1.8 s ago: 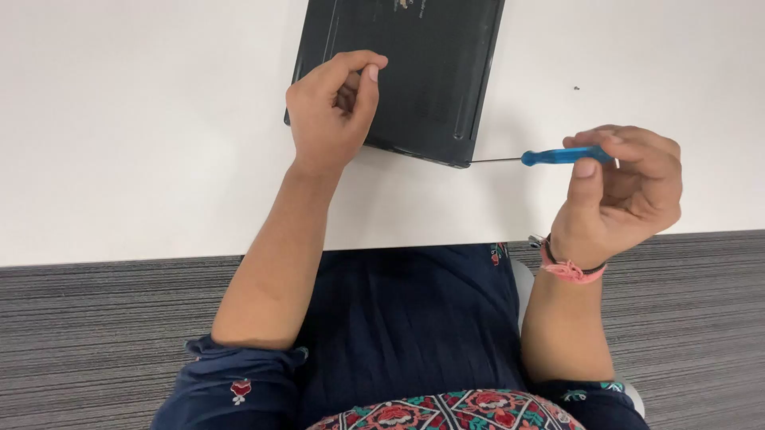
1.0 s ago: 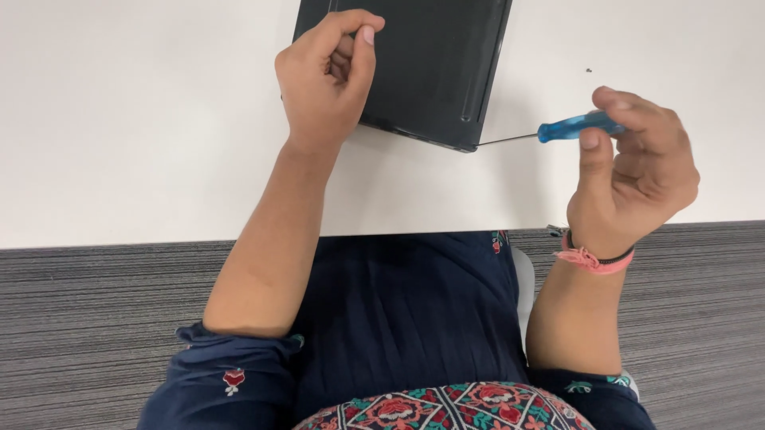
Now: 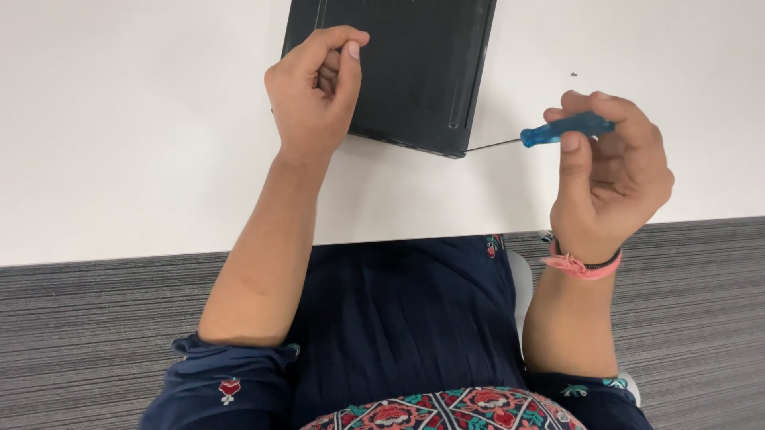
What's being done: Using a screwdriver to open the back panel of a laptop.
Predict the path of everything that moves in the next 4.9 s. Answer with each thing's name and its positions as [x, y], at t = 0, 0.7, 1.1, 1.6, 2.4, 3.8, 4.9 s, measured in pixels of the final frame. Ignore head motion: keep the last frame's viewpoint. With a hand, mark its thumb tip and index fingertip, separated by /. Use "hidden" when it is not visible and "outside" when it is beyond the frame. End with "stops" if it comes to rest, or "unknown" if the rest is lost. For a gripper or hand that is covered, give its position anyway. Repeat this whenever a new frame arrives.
right hand: [571, 122]/[597, 98] [544, 126]/[571, 118] [557, 122]/[571, 103] [563, 120]/[582, 109] [558, 118]/[558, 101] [551, 113]/[576, 86] [566, 120]/[578, 94]

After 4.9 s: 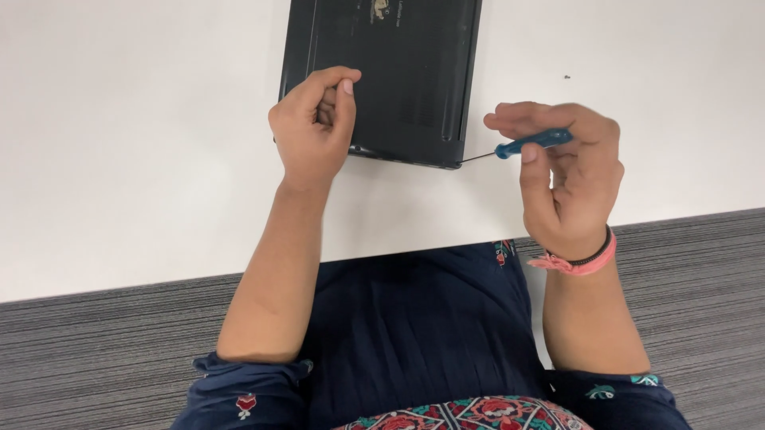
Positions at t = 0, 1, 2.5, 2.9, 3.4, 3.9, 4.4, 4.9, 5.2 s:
left hand: [347, 78]/[355, 78] [346, 76]/[354, 76] [347, 79]/[355, 80] [347, 78]/[355, 79] [348, 78]/[356, 76] [455, 160]/[456, 115] [474, 168]/[469, 158] [476, 168]/[466, 154] [443, 145]/[448, 128]
right hand: [536, 135]/[543, 112] [541, 138]/[541, 97] [519, 139]/[537, 123] [532, 143]/[533, 112] [524, 135]/[543, 104] [543, 133]/[540, 112] [529, 135]/[524, 100] [517, 134]/[522, 114] [538, 140]/[531, 124]

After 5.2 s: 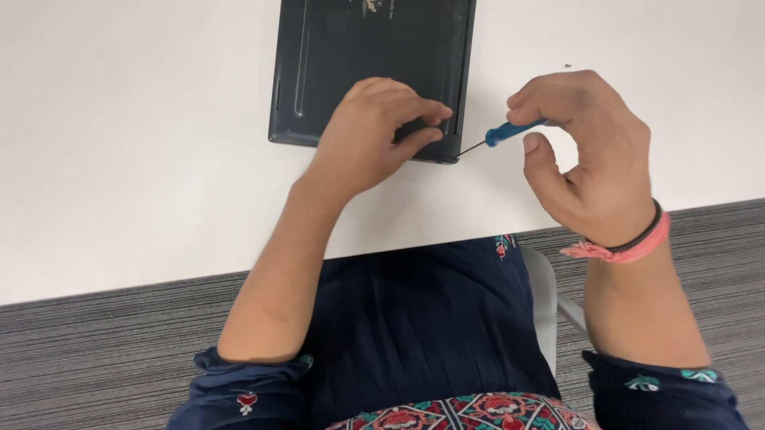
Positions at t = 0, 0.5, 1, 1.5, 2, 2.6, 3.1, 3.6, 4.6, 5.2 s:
blue-handled screwdriver: [500, 134] [504, 145] [513, 130] [479, 152] [491, 142] [516, 139] [495, 144] [488, 147] [483, 146] [473, 149]
left hand: [439, 135]/[444, 117] [270, 111]/[242, 67] [335, 157]/[283, 75] [333, 157]/[294, 85] [331, 157]/[295, 89] [330, 154]/[294, 89] [330, 154]/[296, 90] [330, 159]/[272, 69] stops
right hand: [533, 126]/[526, 109] [542, 143]/[523, 128] [571, 141]/[498, 129] [558, 156]/[497, 139] [536, 149]/[504, 123] [568, 166]/[514, 137] [517, 153]/[538, 136] [523, 154]/[533, 139] [541, 140]/[535, 129] [536, 144]/[526, 132]

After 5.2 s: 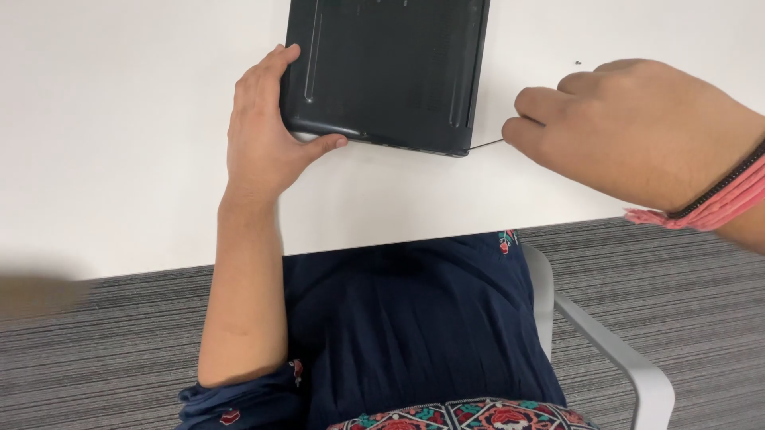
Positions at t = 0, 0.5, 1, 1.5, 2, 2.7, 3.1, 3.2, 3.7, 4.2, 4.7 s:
blue-handled screwdriver: [500, 141] [499, 142] [503, 143] [501, 143] [540, 128] [527, 125] [538, 115] [539, 115] [532, 134] [570, 133] [600, 119]
left hand: [345, 148]/[295, 51] [347, 148]/[298, 53] [346, 147]/[298, 54] [346, 147]/[303, 57] [363, 126]/[337, 70] [517, 145]/[508, 133] [504, 134]/[510, 119] [523, 132]/[521, 112] [409, 90]/[407, 77] [361, 139]/[306, 45] [361, 143]/[316, 55]
right hand: [568, 138]/[557, 125] [568, 138]/[552, 123] [563, 144]/[542, 131] [570, 149]/[541, 133] [564, 160]/[513, 143] [562, 128]/[568, 99] [536, 142]/[530, 126] [527, 135]/[568, 94] [563, 160]/[572, 121] [573, 162]/[578, 118] [584, 152]/[566, 120]

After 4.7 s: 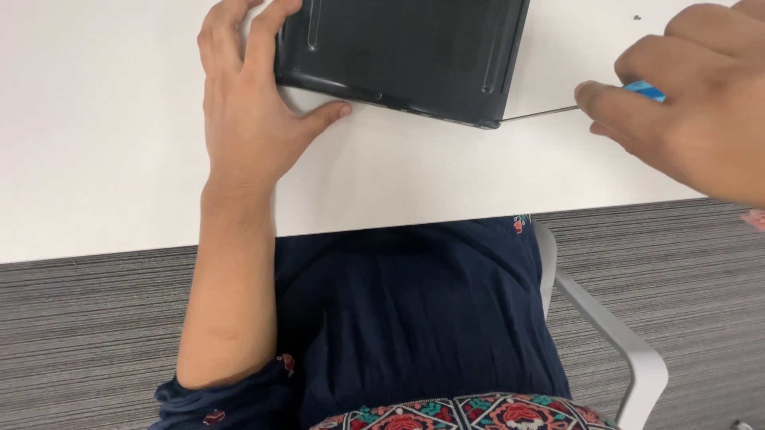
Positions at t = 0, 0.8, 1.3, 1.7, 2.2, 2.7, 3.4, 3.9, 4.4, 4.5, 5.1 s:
blue-handled screwdriver: [629, 91] [621, 94] [583, 112] [603, 101] [652, 54] [573, 149] [609, 131] [602, 127] [596, 130] [581, 139] [591, 99]
left hand: [354, 115]/[300, 7] [344, 120]/[298, 27] [346, 118]/[300, 27] [340, 116]/[301, 26] [342, 104]/[293, 23] [454, 142]/[472, 96] [449, 132]/[469, 96] [485, 110]/[481, 81] [488, 106]/[486, 72] [485, 106]/[487, 70] [498, 111]/[487, 82]
right hand: [606, 129]/[588, 91] [624, 126]/[583, 97] [595, 126]/[601, 93] [591, 129]/[589, 95] [655, 65]/[669, 57] [579, 153]/[593, 147] [622, 130]/[640, 128] [610, 137]/[621, 130] [602, 138]/[614, 137] [587, 143]/[601, 145] [589, 117]/[596, 83]

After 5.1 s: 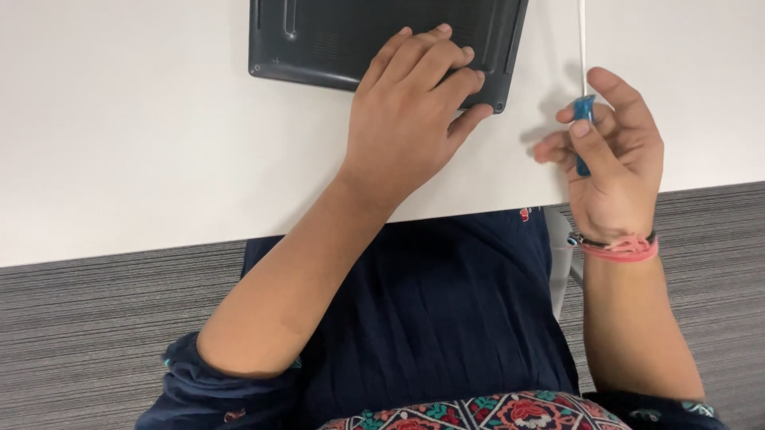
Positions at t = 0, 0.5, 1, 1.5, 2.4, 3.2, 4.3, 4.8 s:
blue-handled screwdriver: [583, 103] [535, 99] [542, 95] [539, 97] [650, 122] [641, 120] hidden [614, 137]
left hand: [487, 112]/[476, 82] [488, 104]/[478, 74] [486, 110]/[479, 76] [492, 106]/[482, 79] [491, 115]/[479, 76] [487, 119]/[473, 81] [488, 122]/[475, 87] [486, 128]/[474, 91]
right hand: [580, 121]/[589, 85] [515, 105]/[524, 101] [513, 108]/[526, 118] [510, 112]/[535, 130] [654, 138]/[659, 128] [652, 135]/[652, 115] unknown

